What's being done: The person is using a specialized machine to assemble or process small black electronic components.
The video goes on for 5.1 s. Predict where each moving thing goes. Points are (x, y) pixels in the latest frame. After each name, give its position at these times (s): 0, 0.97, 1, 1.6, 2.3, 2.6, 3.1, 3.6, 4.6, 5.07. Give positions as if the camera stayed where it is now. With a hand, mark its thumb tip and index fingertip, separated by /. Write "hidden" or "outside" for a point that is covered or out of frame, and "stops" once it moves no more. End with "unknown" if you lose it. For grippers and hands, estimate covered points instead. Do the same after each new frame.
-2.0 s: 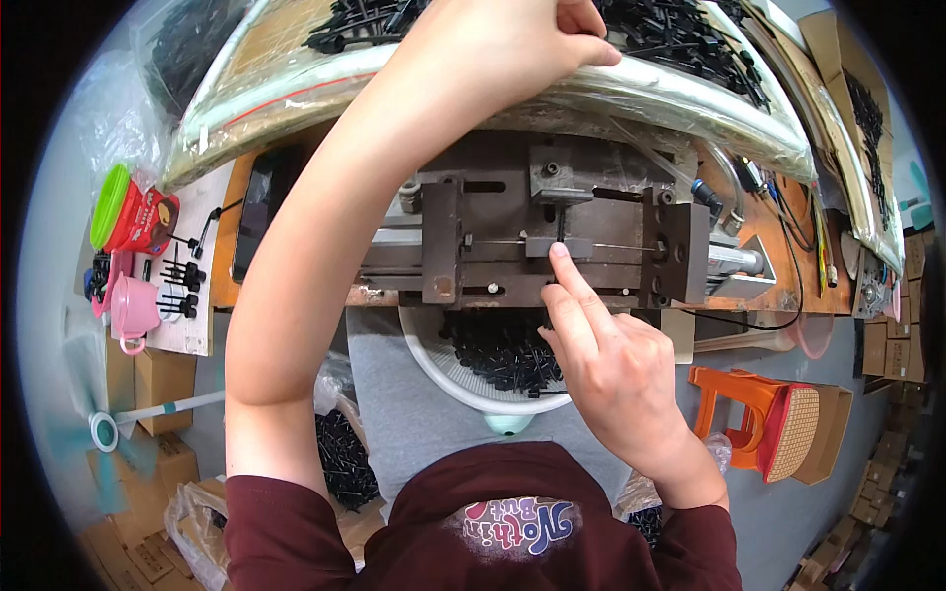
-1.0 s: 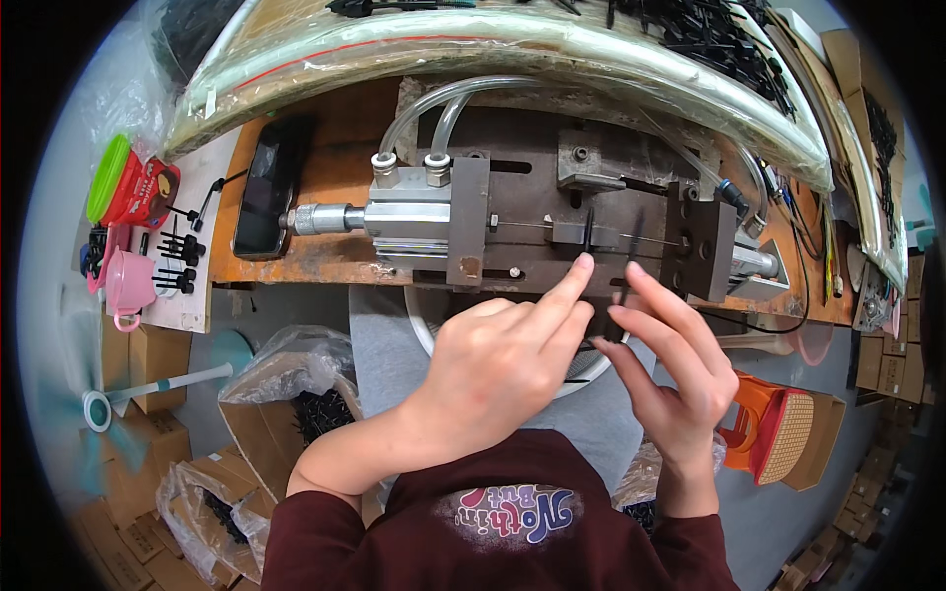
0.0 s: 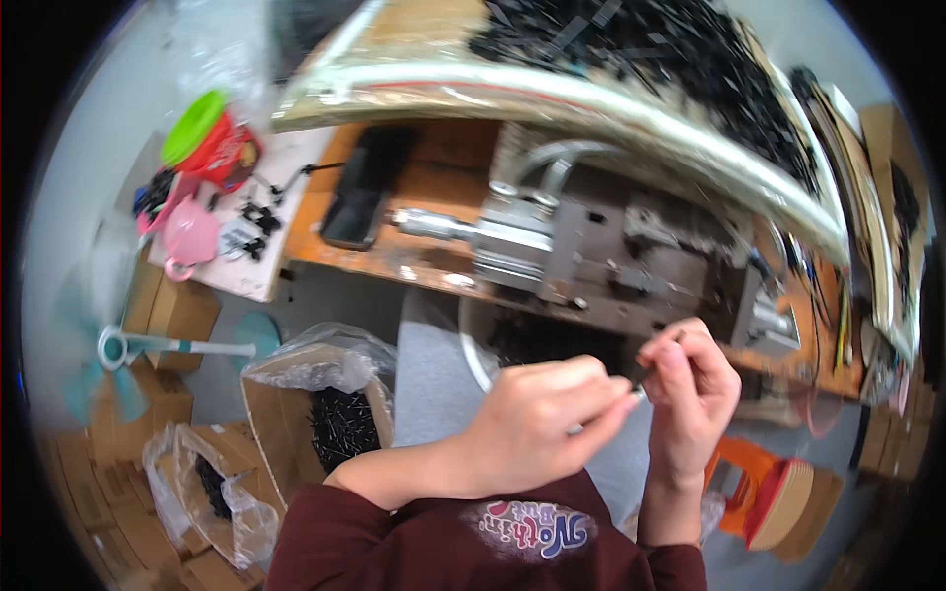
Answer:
black plastic stem part: (649, 369) (679, 348) (677, 348) (653, 369) (655, 368) (659, 371) (629, 357) (659, 376) hidden hidden
black plastic stem part: (319, 167) (319, 167) (319, 167) hidden hidden (303, 164) (591, 373) (631, 404) (643, 389) (637, 285)
left hand: (617, 420)/(612, 417) (226, 130)/(218, 127) (231, 147)/(223, 141) (326, 171)/(330, 164) (302, 193)/(308, 189) (303, 179)/(307, 167) (554, 421)/(589, 364) (579, 457)/(600, 433) (585, 451)/(601, 424) (618, 366)/(628, 338)
right hand: (693, 338)/(684, 341) (695, 350)/(695, 339) (692, 348)/(692, 337) (664, 367)/(667, 361) (668, 368)/(670, 360) (672, 372)/(674, 362) (656, 336)/(631, 337) (684, 346)/(658, 353) (666, 361)/(648, 358) (666, 372)/(672, 353)

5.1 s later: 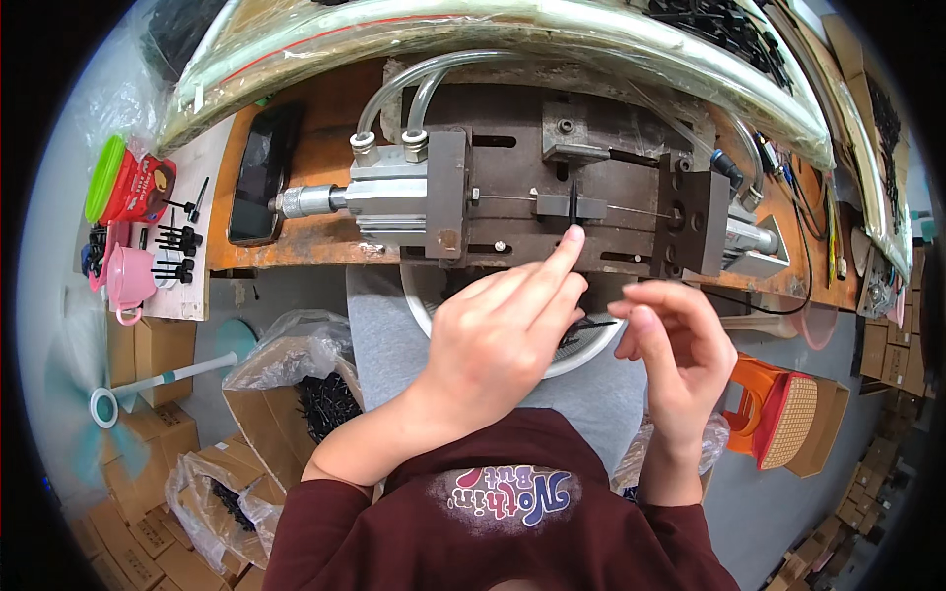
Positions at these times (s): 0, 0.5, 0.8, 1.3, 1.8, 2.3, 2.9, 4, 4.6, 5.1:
black plastic stem part: (573, 214) (573, 196) (574, 192) hidden hidden hidden hidden hidden hidden hidden
black plastic stem part: hidden hidden hidden hidden (668, 170) (575, 201) (573, 218) hidden hidden hidden
black plastic stem part: hidden hidden hidden (716, 8) (739, 103) (714, 230) (657, 247) (565, 187) hidden hidden
black plastic stem part: hidden hidden hidden hidden hidden hidden hidden hidden (605, 272) (573, 200)
black plastic stem part: hidden hidden hidden hidden hidden hidden hidden outside (697, 187) (767, 192)
left hand: (568, 314)/(571, 281) (562, 292)/(568, 267) (565, 301)/(568, 276) (596, 322)/(591, 245) (628, 256)/(650, 147) (566, 307)/(570, 279) (601, 341)/(632, 304) (561, 295)/(565, 272) (562, 339)/(572, 245) (567, 303)/(570, 274)
right hand: (627, 316)/(630, 292) (748, 166)/(756, 151) (732, 31)/outside (717, 9)/outside (731, 89)/(704, 78) (720, 212)/(684, 216) (680, 189)/(666, 181) outside (667, 232)/(656, 206) (735, 202)/(721, 186)

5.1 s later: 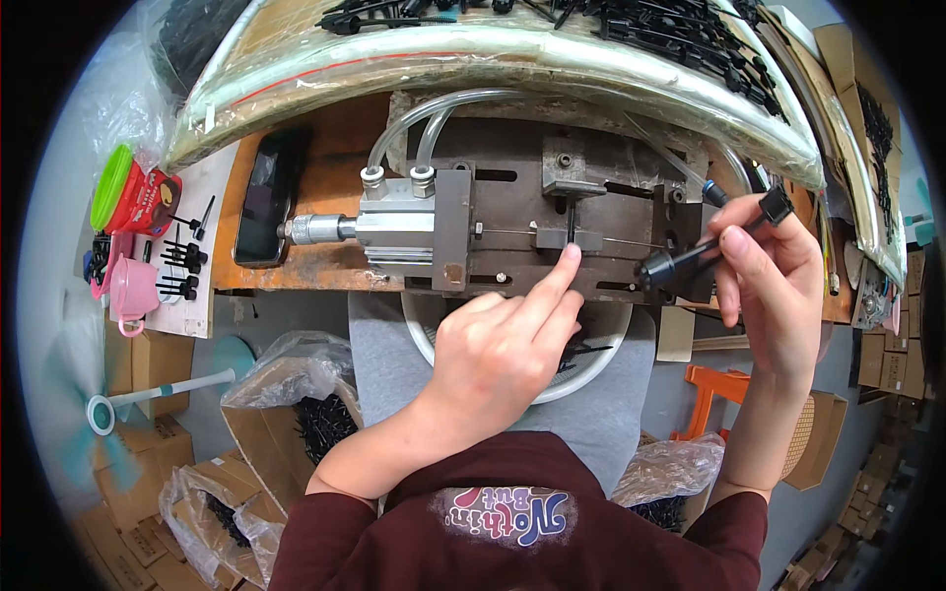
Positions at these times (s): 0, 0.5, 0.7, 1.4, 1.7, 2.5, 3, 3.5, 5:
black plastic stem part: (571, 232) (570, 259) (570, 259) hidden hidden hidden hidden hidden hidden
black plastic stem part: (687, 257) (629, 339) (597, 281) hidden hidden hidden hidden hidden hidden
black plastic stem part: (754, 220) (690, 281) (744, 254) (655, 272) (567, 234) hidden hidden hidden hidden
black plastic stem part: hidden hidden hidden hidden hidden (610, 190) (570, 230) (568, 216) hidden
bunch of black stem parts: hidden hidden hidden hidden hidden hidden (651, 6) outside (685, 320)
left hand: (564, 329)/(567, 303) (592, 389)/(618, 332) (572, 380)/(587, 343) (599, 298)/(599, 262) (624, 11)/(612, 3) (587, 285)/(604, 230) (559, 333)/(566, 308) (562, 322)/(565, 300) (555, 327)/(565, 297)
right hand: (723, 232)/(710, 216) (664, 294)/(655, 278) (710, 252)/(688, 223) (626, 346)/(654, 317) (562, 333)/(573, 315) (719, 43)/(706, 7) (669, 30)/outside outside (696, 296)/(694, 287)

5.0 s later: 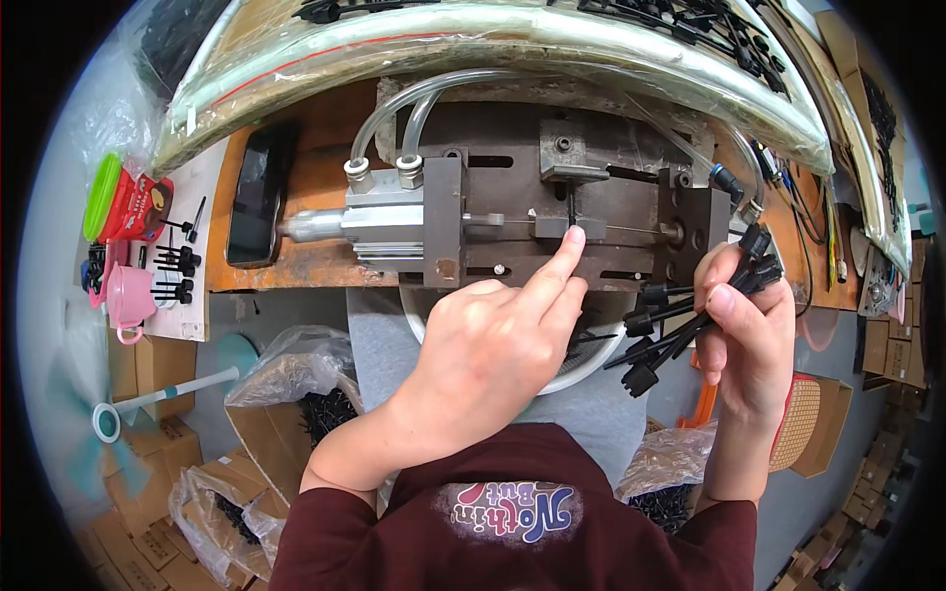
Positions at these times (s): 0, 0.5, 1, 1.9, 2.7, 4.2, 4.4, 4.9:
bunch of black stem parts: (695, 313) (690, 310) (717, 278) (679, 318) (644, 319) (680, 319) (729, 286) (715, 293)
black plastic stem part: hidden (660, 386) (573, 312) (576, 226) hidden hidden hidden hidden
black plastic stem part: hidden hidden hidden hidden hidden hidden (586, 351) (573, 213)
left hand: (558, 320)/(567, 288) (588, 433)/(623, 410) (546, 406)/(560, 359) (601, 413)/(635, 255) (561, 366)/(565, 293) (597, 414)/(621, 366) (577, 409)/(588, 364) (570, 316)/(573, 285)
right hand: (706, 288)/(704, 279) (704, 272)/(693, 268) (727, 265)/(730, 250) (697, 300)/(688, 292) (690, 293)/(677, 288) (714, 294)/(698, 293) (761, 265)/(739, 261) (752, 271)/(730, 272)

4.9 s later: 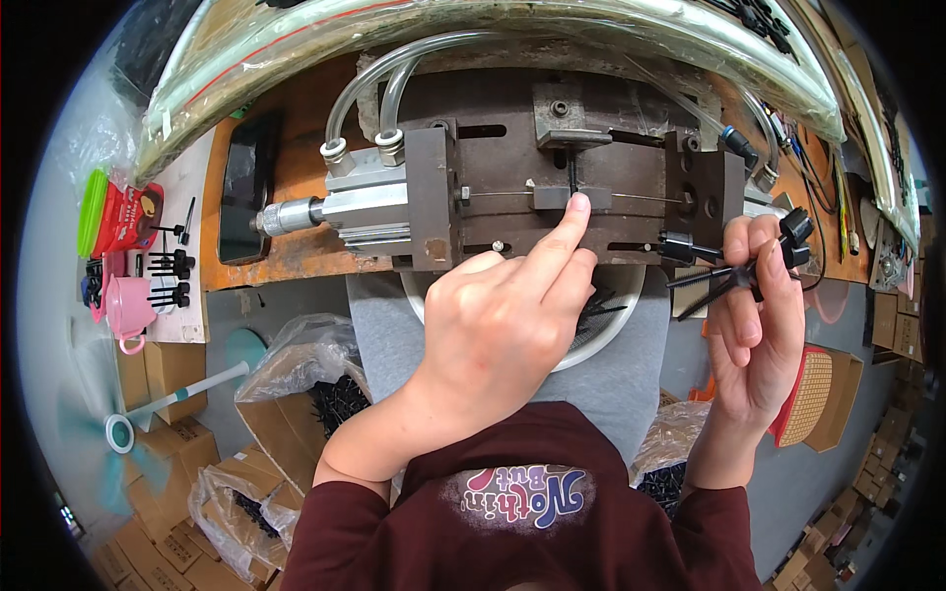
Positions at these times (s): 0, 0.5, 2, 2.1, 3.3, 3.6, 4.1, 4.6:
bunch of black stem parts: (732, 266) (725, 300) (734, 262) (731, 258) hidden hidden hidden hidden
black plastic stem part: (573, 182) (566, 270) hidden hidden hidden hidden hidden hidden
black plastic stem part: hidden (657, 368) (574, 184) (575, 183) hidden hidden hidden hidden
black plastic stem part: hidden hidden hidden hidden (573, 182) (569, 280) hidden hidden
black plastic stem part: hidden hidden hidden hidden (657, 277) (604, 231) (572, 187) hidden
left hand: (577, 293)/(578, 260) (601, 432)/(622, 380) (568, 300)/(575, 267) (568, 299)/(575, 263) (566, 290)/(577, 260) (547, 372)/(559, 337) (563, 422)/(565, 374) (557, 434)/(556, 399)
right hand: (771, 242)/(747, 242) (760, 251)/(734, 242) (726, 296)/(763, 276) (717, 298)/(756, 280) (635, 321)/(661, 289) (609, 309)/(618, 279) (587, 295)/(593, 263) outside

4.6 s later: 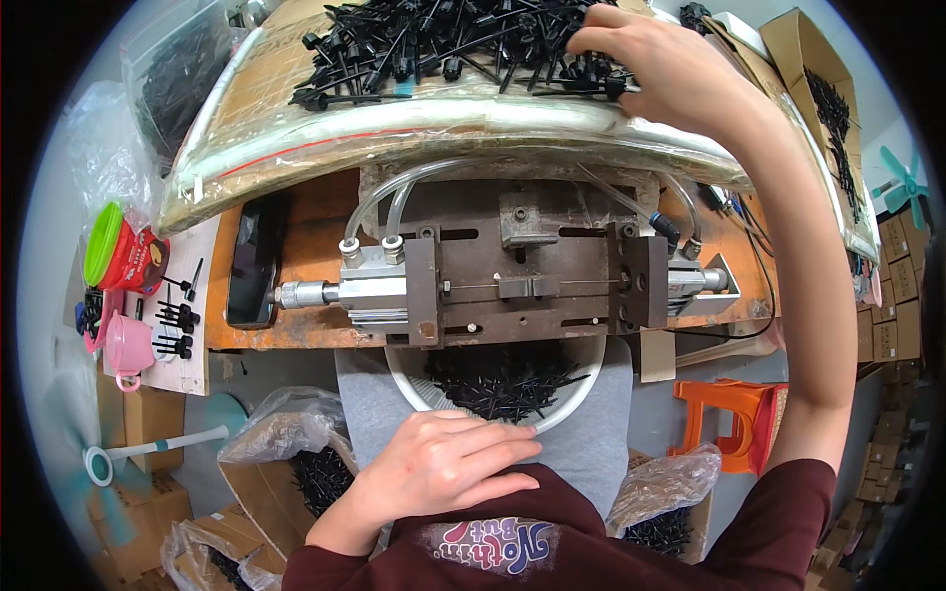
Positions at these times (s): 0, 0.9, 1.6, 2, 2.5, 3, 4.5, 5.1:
bunch of black stem parts: (596, 68) (648, 51) (608, 300) (593, 299) (639, 322) (647, 312) (573, 361) (632, 359)
black plastic stem part: hidden hidden hidden (578, 329) (533, 283) (532, 299) hidden hidden
black plastic stem part: hidden hidden hidden hidden hidden hidden (523, 345) (533, 304)
left hand: (529, 479)/(526, 449) (536, 482)/(536, 446) (572, 335)/(564, 249) (569, 407)/(564, 323) (536, 371)/(537, 344) (586, 405)/(579, 350) (572, 418)/(568, 367) (532, 395)/(541, 355)
right hand: (616, 85)/(579, 50) (625, 56)/(611, 34) (619, 279)/(614, 237) (574, 361)/(577, 324) (617, 354)/(649, 334) (695, 328)/(678, 288) (576, 399)/(579, 373) (607, 375)/(635, 362)

